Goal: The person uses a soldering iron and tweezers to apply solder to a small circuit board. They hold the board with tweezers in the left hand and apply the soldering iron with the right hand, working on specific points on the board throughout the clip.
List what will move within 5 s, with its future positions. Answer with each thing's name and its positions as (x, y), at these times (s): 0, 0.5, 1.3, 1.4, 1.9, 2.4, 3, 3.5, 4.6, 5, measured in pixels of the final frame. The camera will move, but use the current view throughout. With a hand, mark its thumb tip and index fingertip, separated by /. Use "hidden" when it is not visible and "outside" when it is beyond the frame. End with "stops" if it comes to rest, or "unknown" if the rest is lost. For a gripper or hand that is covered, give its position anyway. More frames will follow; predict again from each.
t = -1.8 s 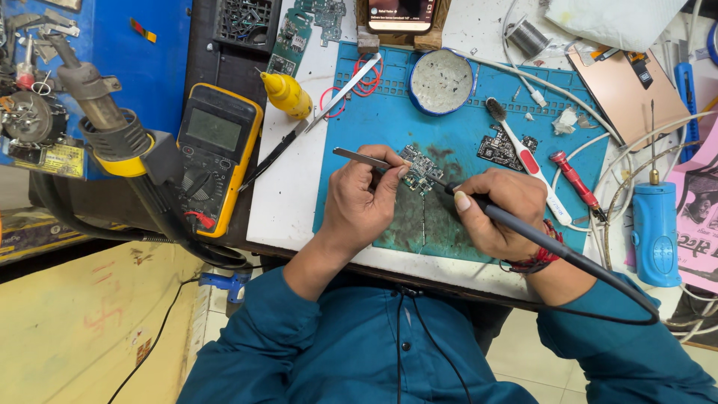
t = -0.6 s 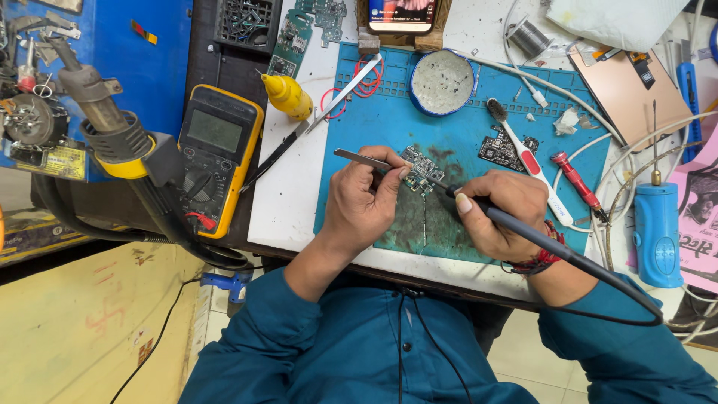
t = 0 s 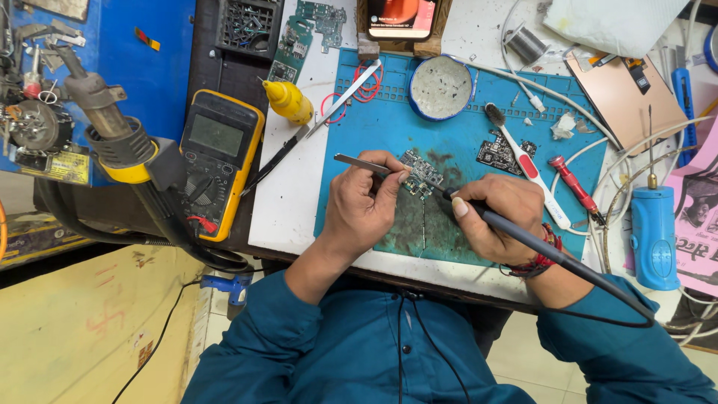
grey soldering iron: (509, 228) (511, 227) (519, 207) (519, 211) (513, 216) (513, 216) (513, 218) stops
right hand: (459, 199)/(463, 198) (459, 198)/(463, 198) (471, 189)/(481, 179) (470, 190)/(476, 186) (462, 192)/(468, 194) (461, 192)/(467, 194) stops

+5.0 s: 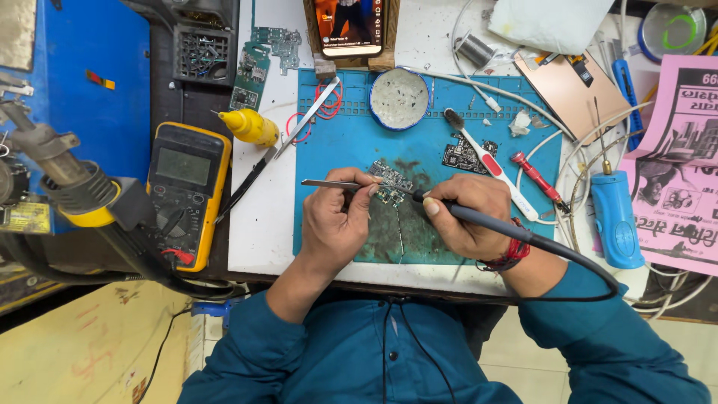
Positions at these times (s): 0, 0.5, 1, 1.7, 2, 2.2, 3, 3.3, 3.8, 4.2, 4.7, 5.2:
grey soldering iron: (478, 218) (440, 195) (438, 194) (492, 215) (486, 219) stops
grey metal tweezers: (340, 185) (326, 179) (349, 112) (368, 114) (374, 119) stops
left hand: (373, 185)/(369, 179) (363, 179)/(356, 171) (379, 131)/(373, 123) (391, 141)/(388, 133) (391, 147)/(390, 138) stops
right hand: (428, 199)/(436, 200) (406, 197)/(416, 163) (415, 188)/(423, 155) (449, 196)/(448, 194) (440, 201)/(443, 200) stops

